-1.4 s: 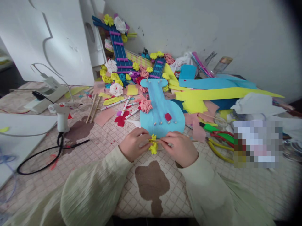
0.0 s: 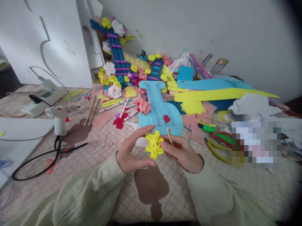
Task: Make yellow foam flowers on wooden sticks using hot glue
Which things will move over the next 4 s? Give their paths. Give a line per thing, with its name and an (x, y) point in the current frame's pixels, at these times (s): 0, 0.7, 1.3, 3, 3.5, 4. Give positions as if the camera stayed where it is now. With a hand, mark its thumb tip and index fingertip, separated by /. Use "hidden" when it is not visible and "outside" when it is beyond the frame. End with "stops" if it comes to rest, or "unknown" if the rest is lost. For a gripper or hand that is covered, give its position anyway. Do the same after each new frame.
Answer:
yellow foam flower: (154, 145) (152, 146) (154, 146) (149, 158) stops
long wooden stick: (173, 146) (171, 144) (170, 137) (206, 175) stops
left hand: (155, 167)/(152, 129) (153, 160)/(150, 133) (150, 148)/(151, 136) (89, 153)/(113, 145) (83, 158)/(109, 148) (100, 198)/(146, 185)
right hand: (161, 144)/(158, 149) (163, 141)/(156, 140) (157, 137)/(153, 136) unknown

